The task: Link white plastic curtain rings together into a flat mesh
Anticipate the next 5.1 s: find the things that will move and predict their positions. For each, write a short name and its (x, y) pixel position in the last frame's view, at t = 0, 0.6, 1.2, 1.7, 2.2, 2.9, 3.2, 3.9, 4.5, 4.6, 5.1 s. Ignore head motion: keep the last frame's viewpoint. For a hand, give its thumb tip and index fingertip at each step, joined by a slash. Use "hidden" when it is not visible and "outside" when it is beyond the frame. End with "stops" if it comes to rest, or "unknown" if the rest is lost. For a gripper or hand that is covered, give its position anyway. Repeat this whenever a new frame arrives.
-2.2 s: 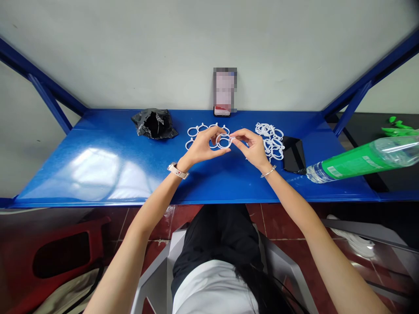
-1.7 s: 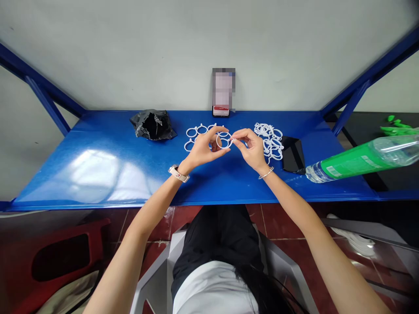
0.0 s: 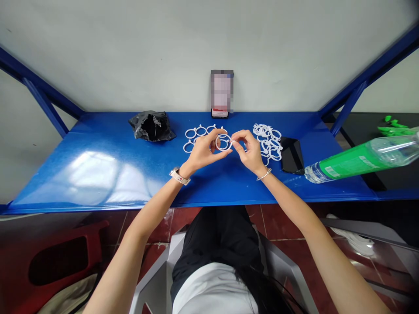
white plastic curtain ring: (223, 142) (223, 144) (222, 143) (223, 142) (223, 142) (223, 142) (223, 144) (209, 158) (199, 158) stops
white plastic curtain ring: hidden hidden hidden (249, 144) (249, 144) (249, 144) (249, 144) (248, 145) (247, 146) (243, 147) (231, 148)
left hand: (232, 150)/(227, 135) (233, 152)/(229, 138) (232, 151)/(227, 135) (230, 148)/(227, 131) (230, 149)/(228, 133) (230, 150)/(228, 134) (229, 152)/(228, 135) (213, 164)/(205, 156) (205, 161)/(195, 156) (206, 159)/(197, 153) (230, 152)/(226, 154)
right hand: (232, 141)/(232, 141) (232, 141)/(232, 142) (230, 141)/(229, 139) (231, 140)/(231, 139) (232, 140)/(232, 142) (231, 140)/(232, 144) (230, 140)/(231, 143) (237, 141)/(236, 143) (243, 145)/(245, 151) (240, 147)/(242, 152) (228, 148)/(229, 151)

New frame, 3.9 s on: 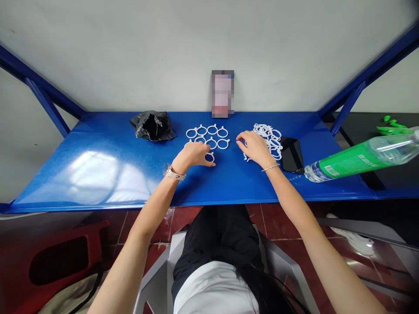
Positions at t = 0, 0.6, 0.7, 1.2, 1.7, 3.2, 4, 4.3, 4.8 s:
white plastic curtain ring: (209, 157) (199, 157) (198, 158) (199, 158) (199, 158) hidden hidden hidden hidden
white plastic curtain ring: (248, 145) (247, 146) (243, 146) (232, 147) (223, 143) stops
left hand: (214, 163)/(206, 156) (206, 160)/(196, 155) (207, 158)/(198, 152) (231, 152)/(227, 154) (226, 135)/(221, 146) (230, 151)/(227, 137) (227, 153)/(226, 142) (227, 153)/(226, 144) (226, 150)/(226, 135)
right hand: (238, 141)/(236, 143) (243, 145)/(246, 150) (241, 147)/(243, 152) (229, 147)/(230, 150) (228, 144)/(226, 139) (231, 140)/(225, 140) (228, 144)/(226, 145) (226, 144)/(226, 144) (229, 142)/(229, 145)

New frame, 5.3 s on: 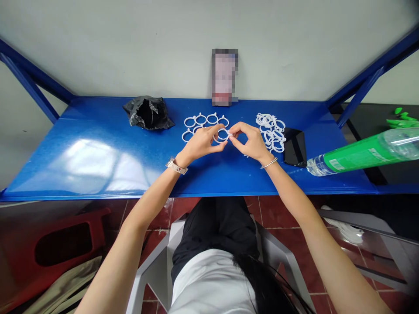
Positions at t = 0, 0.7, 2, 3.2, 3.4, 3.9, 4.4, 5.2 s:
left hand: (225, 143)/(226, 130) (226, 141)/(226, 128) (225, 140)/(226, 126) (228, 141)/(229, 125) (228, 141)/(229, 126) (226, 141)/(227, 126) (226, 136)/(228, 118) (231, 139)/(229, 123)
right hand: (229, 136)/(231, 138) (228, 136)/(233, 140) (227, 135)/(228, 135) (229, 133)/(232, 135) (230, 133)/(232, 135) (228, 133)/(229, 134) (231, 130)/(228, 129) (233, 131)/(232, 133)

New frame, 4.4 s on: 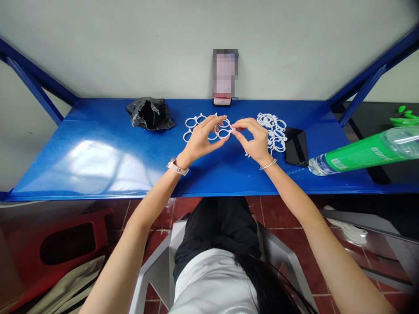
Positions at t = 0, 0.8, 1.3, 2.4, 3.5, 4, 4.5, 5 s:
white plastic curtain ring: (224, 128) (224, 133) (224, 132) (216, 150) (213, 148) stops
white plastic curtain ring: hidden hidden hidden (251, 150) (232, 139) (232, 139) (226, 135) (225, 130)
left hand: (227, 136)/(228, 118) (232, 139)/(229, 123) (230, 139)/(228, 123) (222, 154)/(211, 148) (233, 150)/(234, 129) (233, 148)/(235, 130) (227, 142)/(229, 129) (227, 136)/(226, 125)
right hand: (231, 130)/(229, 129) (233, 131)/(232, 133) (231, 129)/(232, 133) (250, 137)/(244, 137) (231, 135)/(235, 133) (227, 134)/(233, 133) (231, 134)/(229, 130) (233, 127)/(233, 128)

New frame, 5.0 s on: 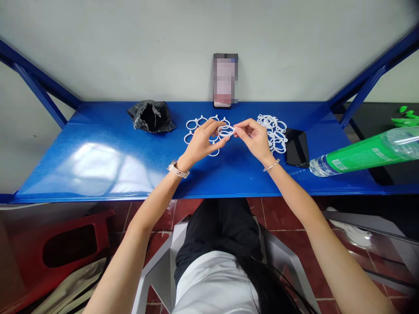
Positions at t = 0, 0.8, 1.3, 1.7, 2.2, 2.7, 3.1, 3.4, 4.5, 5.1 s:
left hand: (227, 138)/(226, 127) (222, 122)/(222, 122) (226, 128)/(227, 120) (233, 140)/(230, 122) (233, 140)/(229, 126) (234, 148)/(232, 125) stops
right hand: (234, 129)/(234, 130) (231, 132)/(229, 127) (233, 132)/(228, 131) (233, 133)/(229, 133) (232, 135)/(227, 136) (235, 135)/(232, 138) (234, 134)/(232, 138) (233, 135)/(230, 133) (232, 135)/(228, 135) (235, 134)/(231, 138)

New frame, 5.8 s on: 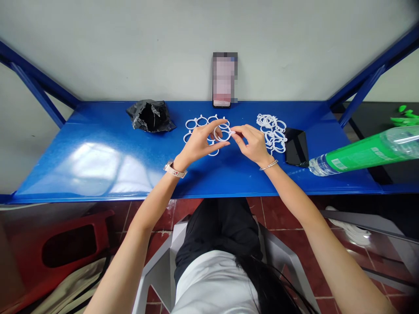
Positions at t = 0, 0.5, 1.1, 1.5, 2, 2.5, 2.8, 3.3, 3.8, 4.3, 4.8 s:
white plastic curtain ring: (223, 133) (222, 133) (222, 133) (222, 133) (222, 133) (222, 134) (223, 134) (223, 133) (228, 140) (226, 132) (224, 134)
left hand: (230, 145)/(229, 123) (230, 144)/(228, 125) (230, 143)/(229, 125) (230, 144)/(229, 123) (227, 142)/(227, 124) (229, 143)/(225, 127) (229, 143)/(226, 127) (226, 141)/(227, 125) (235, 148)/(235, 133) (232, 145)/(232, 122) (235, 145)/(229, 129)

